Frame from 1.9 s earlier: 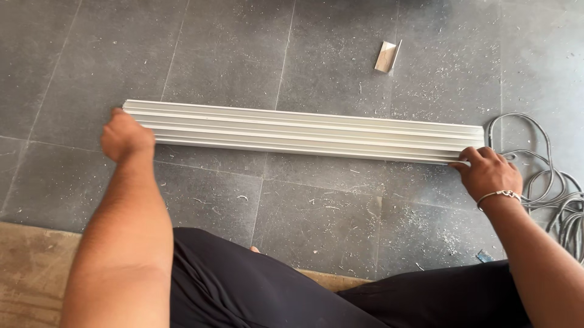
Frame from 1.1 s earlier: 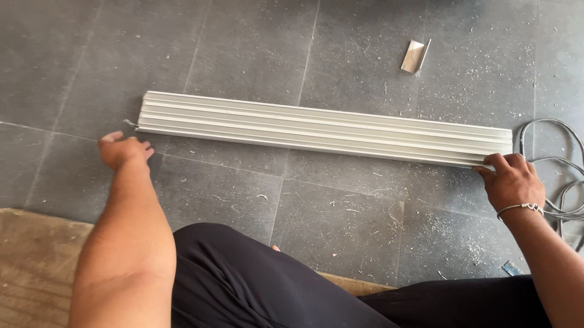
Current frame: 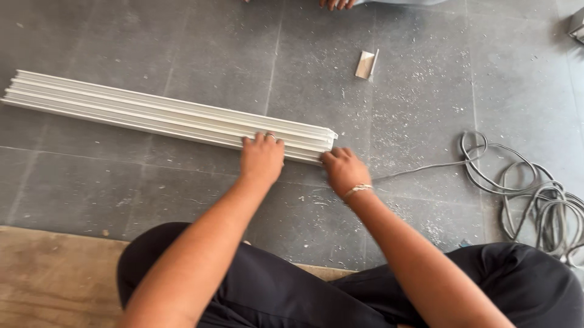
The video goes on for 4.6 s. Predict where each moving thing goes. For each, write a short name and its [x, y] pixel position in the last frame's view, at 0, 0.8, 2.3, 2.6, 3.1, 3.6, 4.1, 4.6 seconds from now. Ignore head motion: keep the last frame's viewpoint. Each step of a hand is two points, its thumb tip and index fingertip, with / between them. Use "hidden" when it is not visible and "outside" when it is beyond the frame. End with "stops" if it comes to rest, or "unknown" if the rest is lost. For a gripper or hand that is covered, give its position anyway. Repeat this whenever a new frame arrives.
long white grooved aluminium track: [171, 118] [173, 128] [181, 136] [181, 138] [179, 140] [220, 142] [260, 146] [243, 142]
long coiled grey seal strip: [534, 196] [541, 203] [477, 162] [480, 162] [486, 162] [530, 203] stops
short blue saw blade: [464, 243] hidden hidden hidden hidden hidden [462, 240] [438, 218]
left hand: [276, 155]/[274, 146] [288, 168]/[280, 152] [277, 157]/[278, 150] [280, 161]/[279, 151] [280, 156]/[280, 148] [289, 159]/[282, 155] [297, 163]/[289, 152] [300, 162]/[287, 153]
right hand: [323, 169]/[323, 161] [353, 170]/[354, 165] [341, 169]/[349, 166] [348, 167]/[357, 164] [383, 173]/[383, 159] [535, 144]/[543, 129] [495, 252]/[486, 252] [451, 218]/[445, 203]

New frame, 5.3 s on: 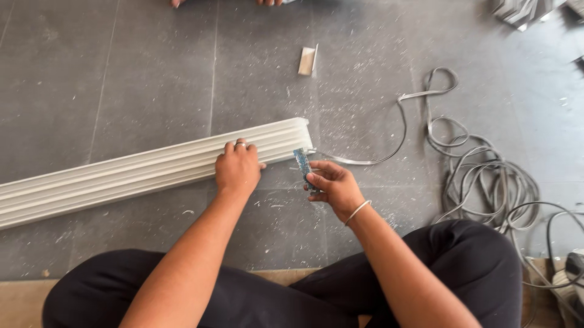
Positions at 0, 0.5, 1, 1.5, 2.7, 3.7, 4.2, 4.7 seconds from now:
long white grooved aluminium track: [146, 173] [151, 173] [154, 171] [154, 171] [174, 158] [181, 154] stops
short blue saw blade: [305, 168] [302, 163] [304, 162] [304, 163] [318, 172] [311, 141] [311, 150] [316, 143]
left hand: [263, 164]/[250, 154] [264, 163]/[247, 155] [264, 161]/[247, 154] [265, 162]/[247, 156] [319, 143]/[314, 139] [318, 140]/[310, 136] stops
right hand: [310, 177]/[308, 167] [306, 173]/[305, 160] [306, 171]/[304, 160] [308, 166]/[308, 165] [321, 173]/[317, 175] [314, 149]/[313, 144] [313, 153]/[314, 147] [318, 149]/[318, 143]

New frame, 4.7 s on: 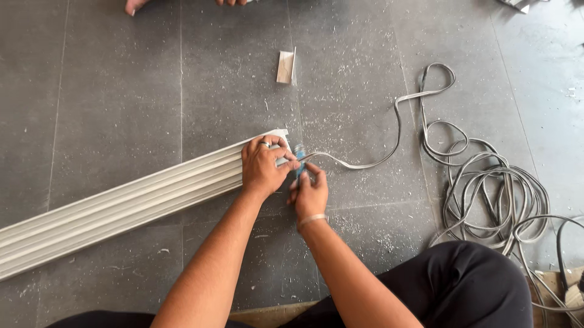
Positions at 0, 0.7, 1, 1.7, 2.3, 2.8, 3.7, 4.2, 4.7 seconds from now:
long white grooved aluminium track: [137, 202] [130, 205] [127, 205] [129, 210] [132, 206] [109, 224] [136, 203] [135, 203] [130, 204]
long coiled grey seal strip: [485, 184] [483, 188] [482, 186] [495, 199] [494, 191] [505, 219] [466, 183] stops
short blue saw blade: [300, 165] [300, 169] [295, 176] [291, 161] [286, 195] [302, 207] stops
left hand: [300, 165]/[292, 162] [297, 165]/[290, 161] [296, 165]/[289, 161] [295, 166]/[287, 161] [294, 156]/[285, 152] [295, 179]/[294, 172] [269, 162]/[277, 163] [267, 164]/[273, 165] [266, 166]/[270, 170]
right hand: [302, 173]/[303, 165] [300, 173]/[300, 166] [296, 180]/[296, 171] [292, 169]/[294, 160] [289, 206]/[289, 194] [323, 193]/[327, 174] [294, 165]/[288, 163] [295, 167]/[287, 168] [291, 173]/[288, 172]

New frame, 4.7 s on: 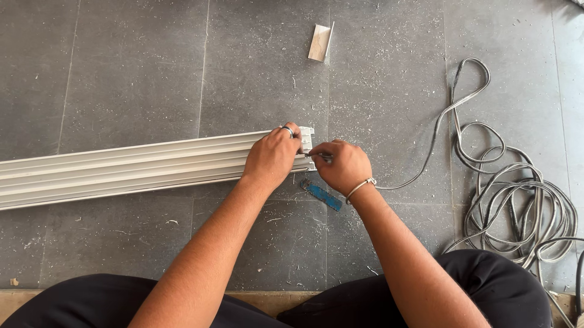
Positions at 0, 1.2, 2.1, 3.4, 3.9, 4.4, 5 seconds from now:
long white grooved aluminium track: [148, 169] [96, 178] [121, 176] [89, 181] [188, 155] [236, 152] [220, 151]
long coiled grey seal strip: [509, 193] [527, 245] [545, 265] [514, 257] [502, 225] [488, 211] [468, 216]
left hand: [291, 147]/[294, 152] [118, 176]/[125, 173] [136, 173]/[130, 168] [131, 171]/[122, 155] [109, 165]/[83, 148] [42, 162]/[4, 151] [1, 174]/outside
right hand: [317, 158]/[312, 156] [361, 149]/[345, 142] [405, 192]/[397, 161] [284, 164]/[295, 155] [371, 154]/[381, 142] [413, 150]/[424, 147] [399, 147]/[402, 140]

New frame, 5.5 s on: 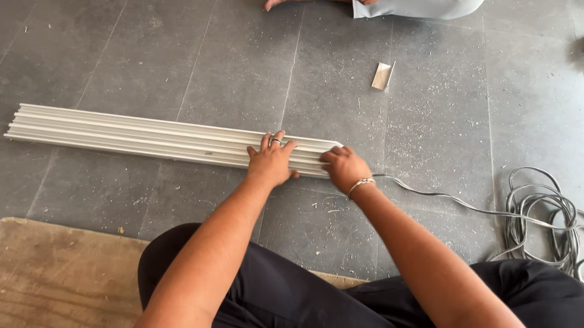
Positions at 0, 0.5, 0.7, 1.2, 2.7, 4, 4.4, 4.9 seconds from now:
long white grooved aluminium track: [175, 141] [181, 142] [181, 143] [171, 142] [228, 158] [268, 157] stops
long coiled grey seal strip: [538, 220] [513, 215] [514, 216] [537, 221] [567, 233] [572, 218] stops
short blue saw blade: [374, 195] [374, 195] [374, 195] [374, 195] [398, 181] [387, 170] [386, 154] [385, 157]
left hand: [298, 178]/[295, 142] [296, 175]/[295, 142] [295, 177]/[295, 143] [298, 178]/[294, 142] [338, 173]/[327, 143] [397, 163]/[393, 157] stops
right hand: [324, 167]/[321, 163] [351, 165]/[353, 165] [356, 168]/[358, 167] [400, 171]/[402, 167] [399, 187]/[399, 184] [389, 180]/[389, 174] [390, 170]/[387, 163] [391, 170]/[388, 164]

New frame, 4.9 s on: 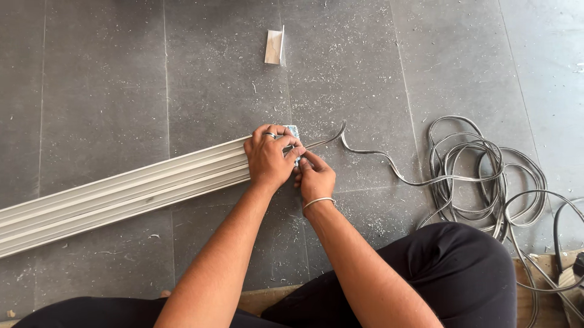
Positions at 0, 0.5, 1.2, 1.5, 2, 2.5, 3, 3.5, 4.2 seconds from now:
long white grooved aluminium track: [141, 190] [140, 187] [142, 182] [145, 181] [143, 181] [144, 183] [120, 199] [114, 200] [128, 193]
long coiled grey seal strip: [477, 176] [478, 176] [482, 175] [482, 175] [483, 175] [484, 176] [494, 197] [490, 196] [485, 186]
short blue saw blade: [295, 144] [297, 146] [297, 143] [298, 152] [297, 143] [323, 150] [317, 164] [309, 181] [309, 181]
left hand: [303, 150]/[297, 147] [304, 153]/[297, 149] [304, 148]/[298, 144] [305, 144]/[299, 141] [305, 143]/[299, 140] [296, 123]/[292, 124] [295, 165]/[294, 156] [284, 164]/[285, 162] [281, 158]/[281, 160]
right hand: [302, 159]/[300, 151] [299, 163]/[299, 158] [303, 156]/[301, 150] [299, 164]/[300, 158] [300, 156]/[300, 151] [321, 165]/[324, 163] [299, 171]/[300, 152] [307, 165]/[303, 163] [305, 166]/[299, 165]

